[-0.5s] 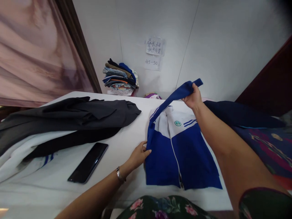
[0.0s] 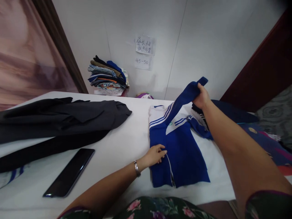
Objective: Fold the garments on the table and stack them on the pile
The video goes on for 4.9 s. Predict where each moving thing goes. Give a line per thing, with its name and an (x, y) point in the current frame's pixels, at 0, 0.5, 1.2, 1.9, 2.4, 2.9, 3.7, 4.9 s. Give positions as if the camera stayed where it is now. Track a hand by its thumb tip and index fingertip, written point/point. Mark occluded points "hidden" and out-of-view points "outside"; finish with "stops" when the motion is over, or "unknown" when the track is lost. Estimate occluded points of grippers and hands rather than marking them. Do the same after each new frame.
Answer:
left hand: (168, 150)/(166, 148) (150, 137)/(153, 142) (159, 154)/(154, 158) (153, 143)/(148, 148) (153, 113)/(150, 115) (148, 114)/(147, 113) (159, 121)/(156, 117) (161, 144)/(159, 136)
right hand: (198, 83)/(193, 86) (168, 152)/(159, 147) (161, 140)/(158, 133) (159, 130)/(159, 124) (160, 138)/(161, 131) (157, 143)/(156, 134) (156, 143)/(156, 133) (201, 137)/(201, 129)

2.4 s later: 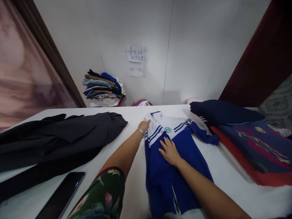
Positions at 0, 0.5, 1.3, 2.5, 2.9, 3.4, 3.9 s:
left hand: (150, 121)/(147, 123) (146, 122)/(144, 122) (157, 129)/(153, 125) (160, 157)/(158, 147) (161, 157)/(159, 147) (170, 148)/(170, 145) (184, 144)/(182, 143)
right hand: (159, 149)/(160, 141) (155, 156)/(154, 145) (155, 156)/(155, 144) (204, 144)/(203, 135) (207, 137)/(205, 136) (210, 127)/(207, 127) (202, 167)/(196, 159)

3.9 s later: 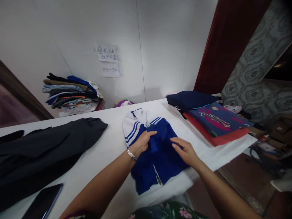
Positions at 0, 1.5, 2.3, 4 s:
blue and white zip jacket: (154, 147) (146, 149) (146, 145) (147, 147)
left hand: (158, 132)/(157, 131) (147, 118)/(143, 117) (148, 148)/(148, 141) (130, 117)/(130, 119)
right hand: (173, 146)/(170, 141) (154, 146)/(152, 140) (161, 148)/(158, 138) (153, 152)/(149, 146)

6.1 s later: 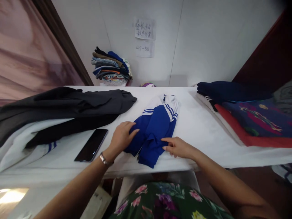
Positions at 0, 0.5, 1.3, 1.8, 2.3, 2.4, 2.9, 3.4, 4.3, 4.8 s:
blue and white zip jacket: (155, 126) (154, 127) (153, 126) (154, 125) (158, 135) (158, 135) (156, 136) (156, 135) (159, 135) (159, 133)
left hand: (139, 131)/(137, 125) (145, 144)/(149, 145) (142, 157)/(155, 145) (131, 148)/(149, 142) (120, 153)/(135, 146) (122, 151)/(135, 143) (134, 128)/(133, 123) (132, 124)/(129, 122) (133, 126)/(130, 126) (144, 137)/(142, 134)
right hand: (163, 147)/(159, 140) (159, 123)/(159, 116) (175, 101)/(181, 100) (185, 108)/(191, 103) (208, 127)/(212, 119) (202, 121)/(201, 114) (184, 109)/(183, 107) (181, 108)/(179, 105) (163, 118)/(161, 112) (157, 130)/(156, 122)

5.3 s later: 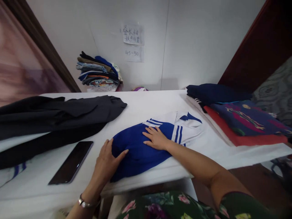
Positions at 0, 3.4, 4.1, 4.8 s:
right hand: (143, 143)/(142, 133) (183, 115)/(185, 118) (187, 115)/(186, 110) (173, 117)/(174, 113)

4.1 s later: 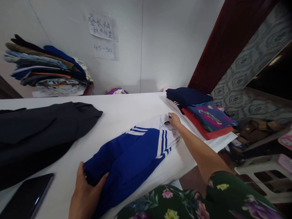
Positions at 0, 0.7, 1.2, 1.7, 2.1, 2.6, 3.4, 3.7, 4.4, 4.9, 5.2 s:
right hand: (169, 119)/(167, 113) (157, 122)/(157, 117) (147, 127)/(147, 122) (147, 130)/(145, 125) (147, 124)/(144, 122) (153, 123)/(150, 123) (153, 122)/(154, 122) (154, 121)/(153, 121) (153, 124)/(152, 124) (159, 128)/(161, 132) (162, 132)/(164, 136)

